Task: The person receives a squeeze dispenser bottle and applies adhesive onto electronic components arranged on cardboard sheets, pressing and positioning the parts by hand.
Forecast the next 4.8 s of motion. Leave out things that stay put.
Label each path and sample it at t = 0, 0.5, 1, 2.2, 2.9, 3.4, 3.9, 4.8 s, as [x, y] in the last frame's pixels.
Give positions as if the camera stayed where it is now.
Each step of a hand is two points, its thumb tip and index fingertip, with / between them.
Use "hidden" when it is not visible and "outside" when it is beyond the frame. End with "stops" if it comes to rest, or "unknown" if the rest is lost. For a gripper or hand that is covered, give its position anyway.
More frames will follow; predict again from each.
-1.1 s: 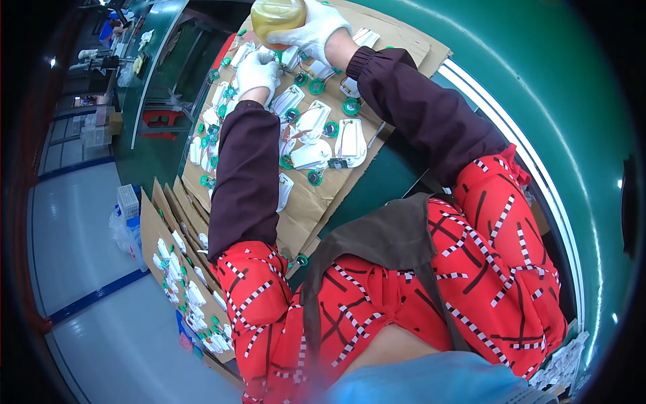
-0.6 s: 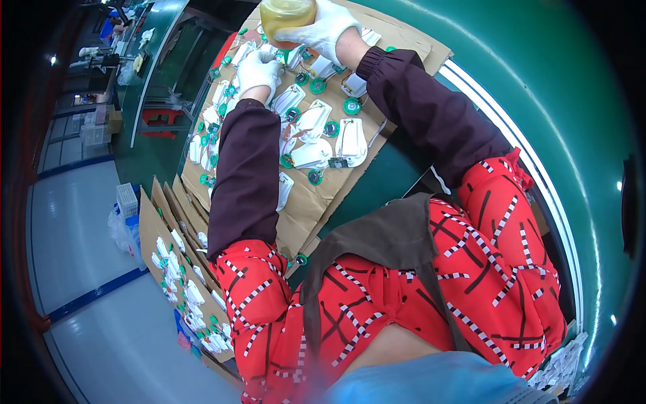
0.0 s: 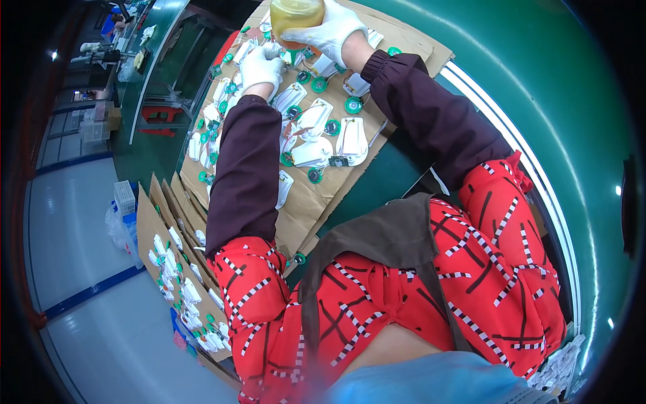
amber glue squeeze bottle with green nozzle: [297, 18] [402, 2] [516, 48] outside outside outside outside outside
left hand: [280, 60]/[279, 57] [277, 59]/[277, 55] [267, 39]/[263, 35] [268, 9]/[264, 10] [273, 6]/[263, 6] [282, 14]/[266, 5] stops
right hand: [280, 35]/outside outside [529, 53]/[514, 32] outside outside outside outside outside

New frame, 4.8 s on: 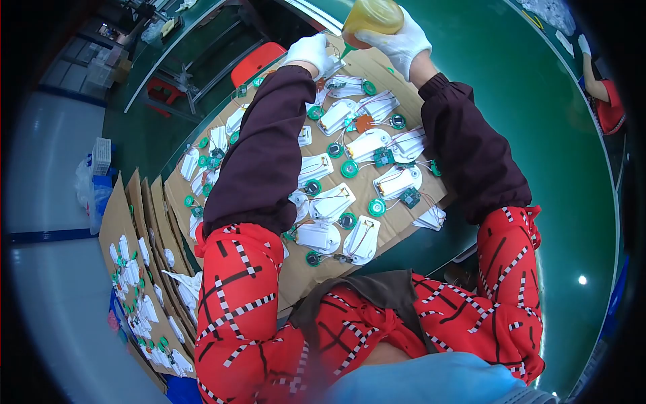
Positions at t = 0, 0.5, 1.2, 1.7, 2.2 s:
amber glue squeeze bottle with green nozzle: [371, 21] [369, 21] [385, 10] [581, 200] [567, 237]
left hand: [336, 60]/[324, 44] [336, 60]/[324, 44] [337, 61]/[323, 44] [329, 58]/[319, 41] [339, 66]/[339, 56]
right hand: [353, 36]/[368, 6] [351, 38]/[364, 9] [366, 19]/outside [582, 217]/[591, 184] [566, 255]/[576, 221]

